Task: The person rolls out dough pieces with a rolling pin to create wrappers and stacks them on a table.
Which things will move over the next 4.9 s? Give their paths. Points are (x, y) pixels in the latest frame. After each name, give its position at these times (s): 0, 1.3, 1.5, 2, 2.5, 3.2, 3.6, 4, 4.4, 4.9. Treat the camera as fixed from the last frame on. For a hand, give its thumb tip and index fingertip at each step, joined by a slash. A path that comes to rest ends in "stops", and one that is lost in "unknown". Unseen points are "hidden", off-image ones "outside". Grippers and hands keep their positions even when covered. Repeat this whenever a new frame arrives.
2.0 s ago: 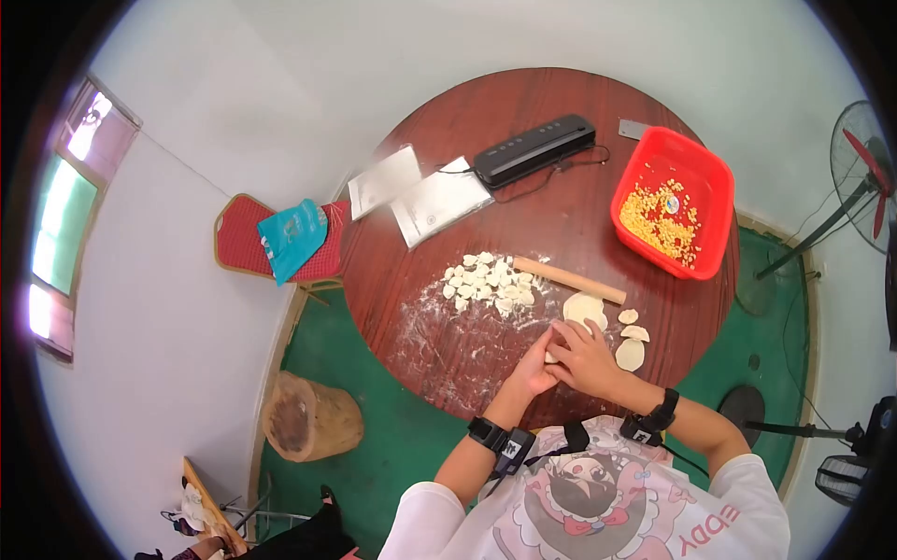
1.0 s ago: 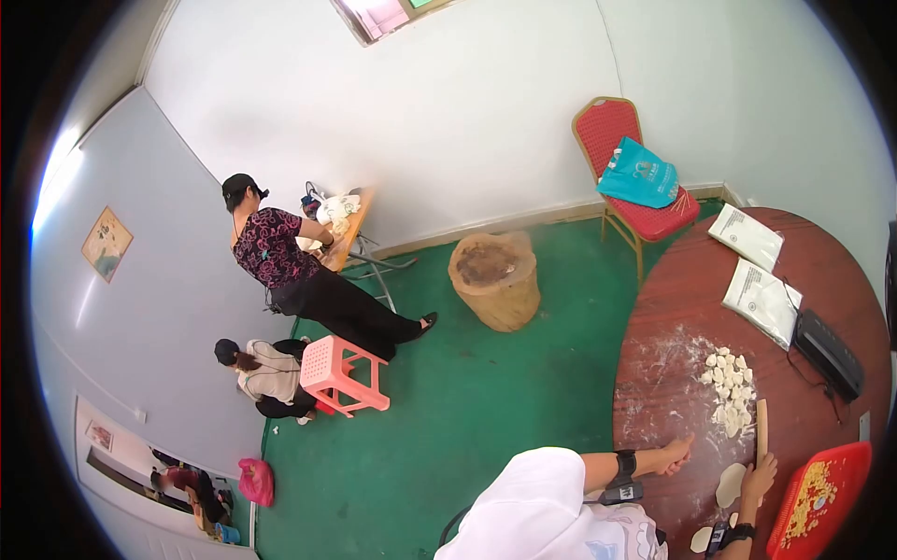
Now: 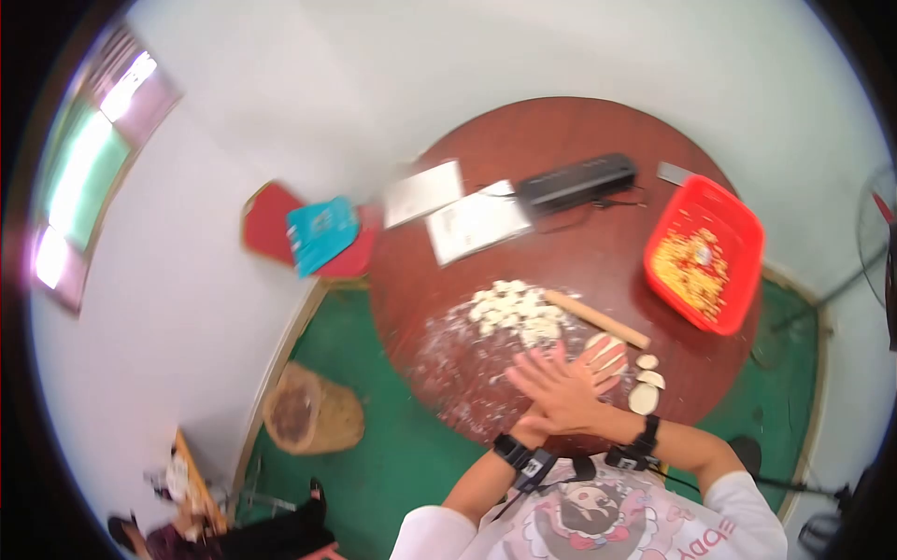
wooden rolling pin: (597, 319) (593, 319) (592, 320) (583, 356) (579, 381) (555, 400) (558, 396) (555, 389) (561, 402) (558, 398)
left hand: (559, 347)/(608, 345) (538, 382)/(540, 400) (543, 389)/(542, 391) (560, 414)/(561, 383) (564, 423)/(566, 400) (536, 399)/(527, 376) (538, 384)/(526, 360) (536, 369)/(526, 343) (538, 393)/(530, 367) (537, 385)/(529, 361)
right hand: (524, 411)/(521, 360) (611, 343)/(616, 326) (615, 338)/(620, 326) (613, 379)/(618, 363) (608, 401)/(612, 385) (576, 411)/(583, 382) (573, 401)/(579, 370) unknown

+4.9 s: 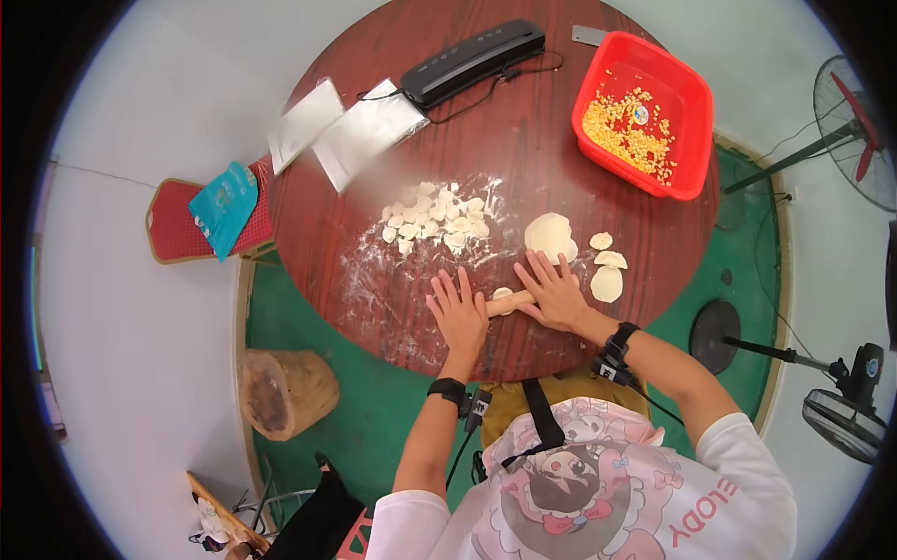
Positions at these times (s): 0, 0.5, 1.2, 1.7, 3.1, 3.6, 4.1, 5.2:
wooden rolling pin: (506, 304) (500, 294) (500, 302) (498, 294) (550, 347) (522, 327) (512, 321) (499, 305)
right hand: (520, 308)/(519, 266) (510, 277)/(509, 240) (515, 295)/(515, 256) (512, 277)/(508, 242) (575, 346)/(571, 331) (538, 323)/(529, 313) (513, 320)/(501, 286) (491, 279)/(473, 250)

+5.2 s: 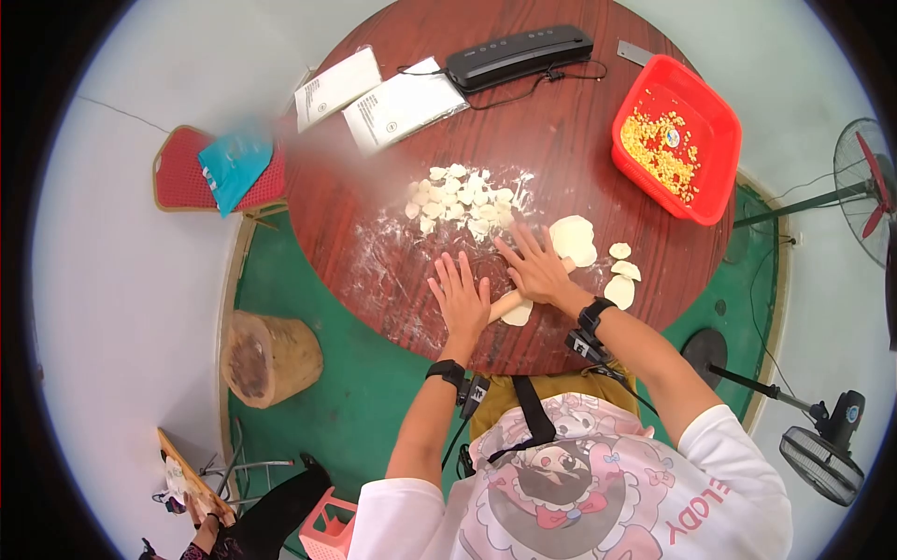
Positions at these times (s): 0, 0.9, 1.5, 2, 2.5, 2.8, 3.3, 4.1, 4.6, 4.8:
wooden rolling pin: (516, 297) (514, 297) (514, 291) (525, 310) (534, 324) (542, 335) (563, 347) (580, 349) (581, 349) (570, 347)
left hand: (485, 279)/(460, 253) (479, 285)/(454, 262) (473, 267)/(451, 244) (505, 311)/(481, 285) (496, 310)/(482, 285) (509, 302)/(507, 286) (509, 300)/(506, 295) (526, 315)/(520, 314) (524, 311)/(527, 315) (498, 314)/(494, 319)
right hand: (512, 270)/(499, 239) (510, 267)/(501, 234) (504, 255)/(506, 220) (522, 297)/(525, 257) (546, 347)/(542, 307) (554, 338)/(556, 324) (586, 352)/(588, 335) (605, 357)/(606, 339) (607, 356)/(608, 339) (596, 353)/(595, 335)

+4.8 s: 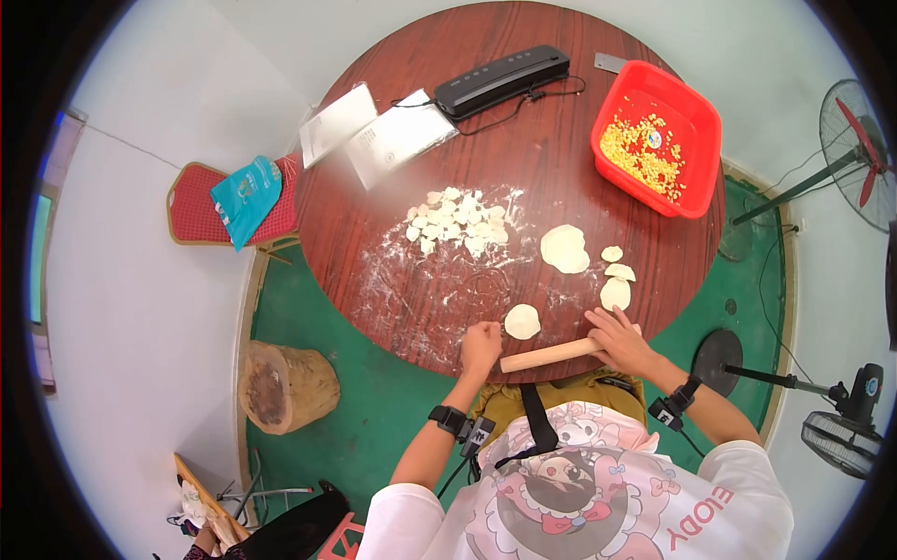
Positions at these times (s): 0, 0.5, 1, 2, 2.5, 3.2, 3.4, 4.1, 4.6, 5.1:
wooden rolling pin: (569, 350) (535, 332) (526, 306) (521, 303) (532, 319) (529, 317) (530, 325) (524, 330) (563, 345) (617, 332)
left hand: (498, 324)/(496, 330) (503, 326)/(480, 304) unknown
right hand: (596, 354)/(593, 336) (548, 337)/(548, 306) (533, 278)/(531, 245) (518, 269)/(507, 239) (532, 308)/(529, 276) (531, 301)/(539, 266) (539, 328)/(546, 287) (549, 341)/(547, 323) (592, 353)/(594, 338) (640, 356)/(648, 337)

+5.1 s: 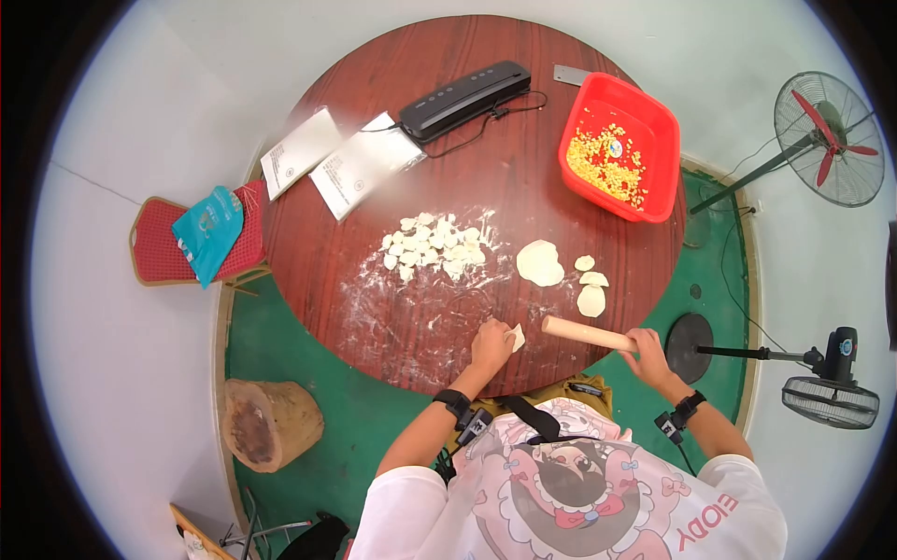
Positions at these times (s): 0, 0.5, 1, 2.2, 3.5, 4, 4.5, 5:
wooden rolling pin: (598, 336) (593, 335) (586, 333) (574, 331) (576, 337) (572, 339) (562, 338) (487, 333)
dough piece: (516, 337) (530, 345) (475, 340) (474, 341) (481, 317) (485, 322) (472, 326) (473, 330)
left hand: (513, 337)/(507, 333) (529, 350)/(524, 349) (467, 336)/(467, 336) (469, 332)/(462, 329) (484, 322)/(471, 299) (480, 320)/(468, 307) (462, 333)/(452, 323) (453, 326)/(435, 306)
right hand: (622, 354)/(627, 337) (619, 351)/(624, 332) (613, 351)/(617, 332) (601, 350)/(606, 330) (603, 358)/(609, 339) (600, 361)/(606, 341) (591, 360)/(597, 341) (508, 342)/(507, 322)

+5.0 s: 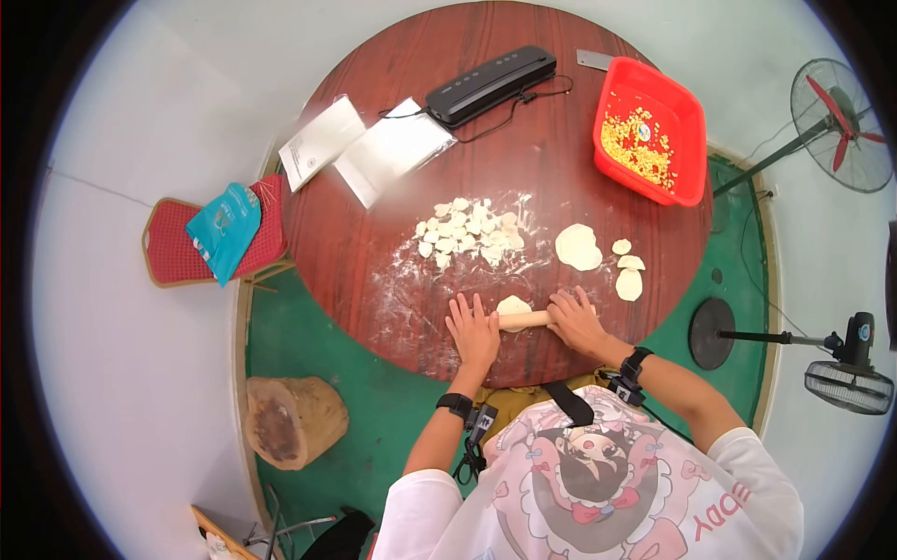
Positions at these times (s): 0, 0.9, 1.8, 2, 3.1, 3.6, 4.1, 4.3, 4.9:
wooden rolling pin: (528, 319) (531, 323) (559, 343) (574, 354) (527, 335) (524, 313) (549, 250) (551, 232) (542, 269)
dough piece: (513, 312) (513, 312) (551, 307) (596, 302) stops
small dough lump: hidden hidden hidden hidden (427, 250) (433, 300) (441, 311) hidden hidden
left hand: (494, 314)/(474, 294) (500, 324)/(489, 295) (538, 306)/(536, 301) (580, 298)/(580, 296) (438, 268)/(437, 258) (427, 283)/(440, 285) (441, 291)/(446, 301) (463, 297)/(469, 296) (481, 300)/(484, 320)
right hand: (550, 328)/(549, 308) (552, 332)/(549, 309) (583, 340)/(578, 330) (590, 358)/(588, 344) (551, 353)/(554, 340) (549, 337)/(554, 322) (565, 287)/(577, 273) (558, 273)/(570, 264) (555, 310)/(565, 298)

